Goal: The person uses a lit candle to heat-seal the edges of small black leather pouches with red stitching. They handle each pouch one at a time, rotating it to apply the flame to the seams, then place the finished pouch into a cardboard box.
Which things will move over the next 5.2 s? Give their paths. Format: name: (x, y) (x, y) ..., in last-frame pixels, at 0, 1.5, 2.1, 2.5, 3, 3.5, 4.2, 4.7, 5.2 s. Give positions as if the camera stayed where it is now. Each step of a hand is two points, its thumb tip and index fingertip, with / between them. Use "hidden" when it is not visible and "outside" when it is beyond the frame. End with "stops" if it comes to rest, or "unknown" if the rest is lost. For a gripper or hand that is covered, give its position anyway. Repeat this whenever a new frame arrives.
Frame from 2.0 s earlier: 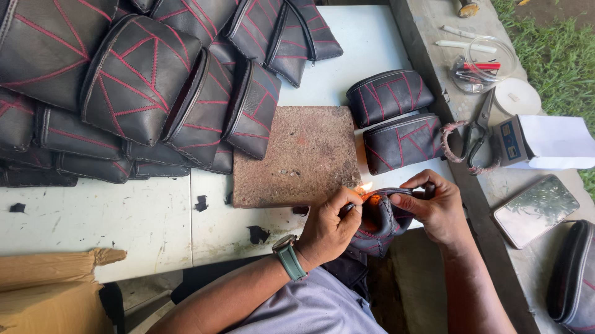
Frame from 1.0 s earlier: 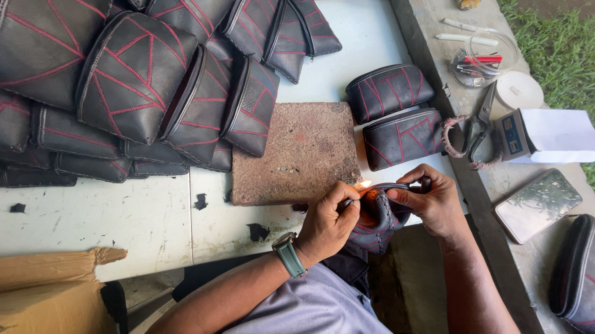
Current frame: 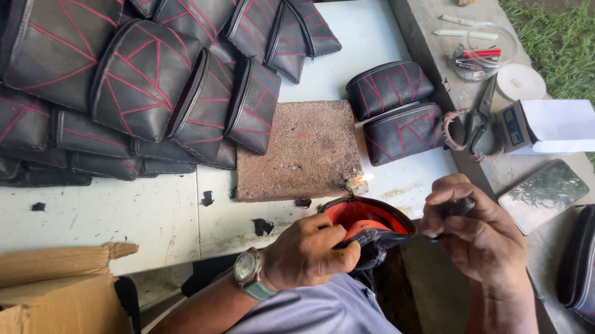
black leather pouch with red stitching: (368, 230) (343, 239) (346, 231) (340, 219) (334, 269) (347, 248) (359, 235) (369, 226) (329, 176)
small dark metal-tipped tool: (453, 212) (409, 255) (433, 207) (423, 245) (413, 283) (402, 239) hidden hidden hidden
left hand: (349, 250)/(353, 252) (340, 270)/(340, 268) (328, 262)/(338, 265) (323, 258)/(329, 259) (317, 256)/(310, 246) unknown
right hand: (456, 227)/(440, 205) (368, 256)/(381, 247) (418, 213)/(425, 189) (347, 265)/(353, 240) (404, 294)/(382, 279) (374, 238)/(376, 242) (386, 267)/(365, 210) (375, 234)/(358, 203) (358, 226)/(352, 187)

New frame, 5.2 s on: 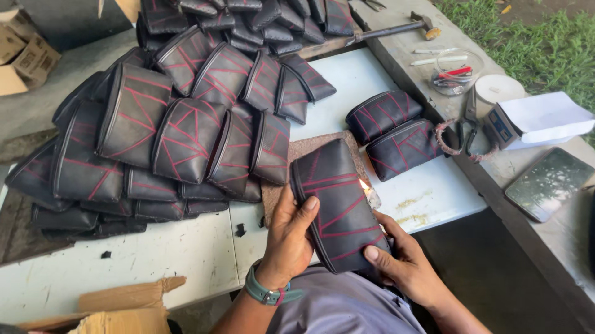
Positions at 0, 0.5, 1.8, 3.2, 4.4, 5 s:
black leather pouch with red stitching: (338, 206) (341, 223) (341, 245) (352, 272) (338, 253) (344, 247)
small dark metal-tipped tool: hidden hidden (406, 251) (421, 259) (401, 265) (389, 256)
left hand: (313, 200)/(320, 177) (297, 202)/(295, 177) (305, 218)/(298, 191) (345, 261)/(330, 240) (293, 226)/(309, 205) (293, 251)/(321, 214)
right hand: (373, 251)/(366, 216) (376, 255)/(363, 234) (377, 256)/(390, 267) (385, 267)/(383, 252) (366, 274)/(370, 245) (365, 264)/(367, 241)

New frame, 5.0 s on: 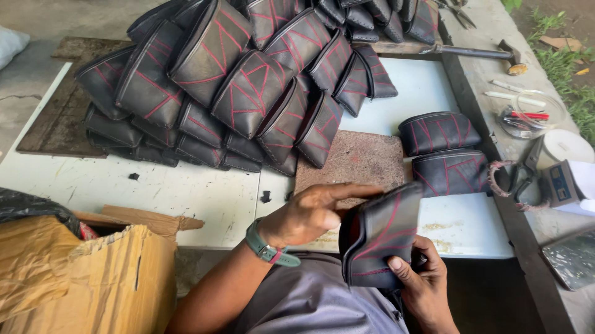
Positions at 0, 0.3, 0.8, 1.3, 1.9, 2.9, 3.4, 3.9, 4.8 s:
black leather pouch with red stitching: (381, 237) (370, 228) (350, 202) (350, 206) (346, 191) outside (174, 78) (209, 78) (209, 78)
black leather pouch with red stitching: (439, 133) (439, 133) (439, 133) (439, 133) (439, 133) (439, 133) (439, 133) (419, 139) (431, 133)
small dark metal-tipped tool: (418, 259) (421, 259) (427, 259) (415, 273) (404, 265) hidden hidden hidden (488, 143)
left hand: (344, 223)/(379, 195) (337, 220)/(359, 205) (337, 208)/(348, 202) (339, 210)/(347, 197) (331, 190)/(318, 156) outside (168, 59)/(154, 43) (217, 33)/(192, 1) (329, 152)/(338, 138)
right hand: (391, 260)/(398, 239) (396, 254)/(402, 213) (387, 256)/(400, 223) (383, 260)/(405, 240) (376, 249)/(401, 227) unknown

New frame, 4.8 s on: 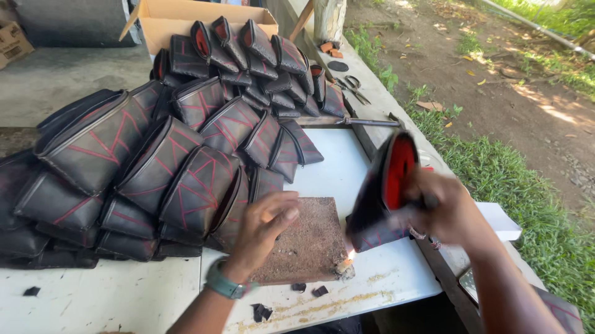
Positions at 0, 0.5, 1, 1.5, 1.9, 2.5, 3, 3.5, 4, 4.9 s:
black leather pouch with red stitching: (383, 195) (386, 299) (386, 311) (378, 317) (390, 314) (402, 303) (391, 293) (389, 292) (389, 291) (393, 294)
small dark metal-tipped tool: (426, 201) (410, 265) (398, 313) (398, 301) (431, 318) (445, 312) (438, 301) (438, 300) (438, 297) (446, 302)
left hand: (297, 213)/(304, 198) (369, 317)/(370, 274) (382, 308)/(381, 309) (360, 287)/(357, 282) (365, 299)/(361, 283) (380, 302)/(385, 293) (376, 293)/(377, 284) (376, 298)/(376, 286) (376, 295)/(375, 283) (382, 304)/(378, 294)
right hand: (398, 223)/(411, 203) (419, 312)/(410, 302) (379, 314)/(388, 323) (373, 305)/(381, 309) (406, 318)/(408, 313) (412, 297)/(426, 301) (411, 288)/(423, 288) (409, 288)/(422, 288) (409, 286)/(421, 286) (415, 290)/(429, 287)

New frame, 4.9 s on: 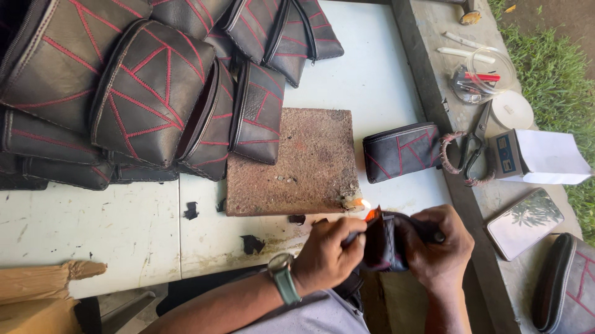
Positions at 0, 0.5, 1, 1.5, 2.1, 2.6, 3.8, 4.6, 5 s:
black leather pouch with red stitching: (385, 242) (386, 243) (383, 249) (384, 275) outside (363, 254) (380, 259) (369, 282) (348, 280)
small dark metal-tipped tool: (434, 235) (429, 229) (433, 242) (446, 303) (419, 319) (429, 276) (488, 262) (424, 259) (397, 258)
left hand: (364, 239)/(361, 229) (369, 245)/(364, 231) (365, 254)/(363, 246) (357, 303)/(373, 308) outside/(367, 322) (357, 228)/(360, 213) (358, 287)/(344, 245) (396, 256)/(392, 252) (356, 262)/(349, 250)
right hand: (401, 221)/(418, 219) (396, 219)/(416, 216) (396, 231)/(419, 229) (411, 288)/(428, 277) outside/(391, 331) (422, 302)/(389, 237) (441, 252)/(453, 228) (407, 274)/(392, 260) (371, 274)/(374, 269)

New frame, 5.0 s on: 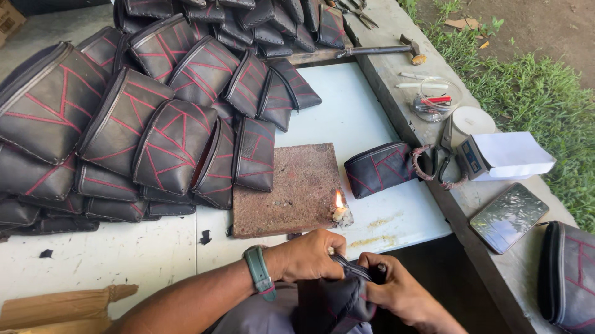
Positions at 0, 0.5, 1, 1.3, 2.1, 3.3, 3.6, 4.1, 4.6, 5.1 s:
black leather pouch with red stitching: (335, 297) (330, 294) (339, 297) (362, 289) (371, 257) (370, 252) stops
small dark metal-tipped tool: (379, 272) (378, 274) (397, 282) (428, 292) (419, 239) (414, 230) (414, 233) (413, 236) stops
left hand: (340, 278)/(333, 268) (327, 272)/(325, 259) (328, 263)/(324, 254) (339, 274)/(336, 261) (349, 246)/(344, 242) (349, 241)/(344, 234) stops
right hand: (355, 289)/(360, 285) (355, 281)/(359, 276) (368, 279)/(376, 272) (394, 275)/(409, 270) (395, 239)/(404, 228) (391, 231)/(400, 220) (391, 236)/(399, 225) (390, 234)/(399, 225) stops

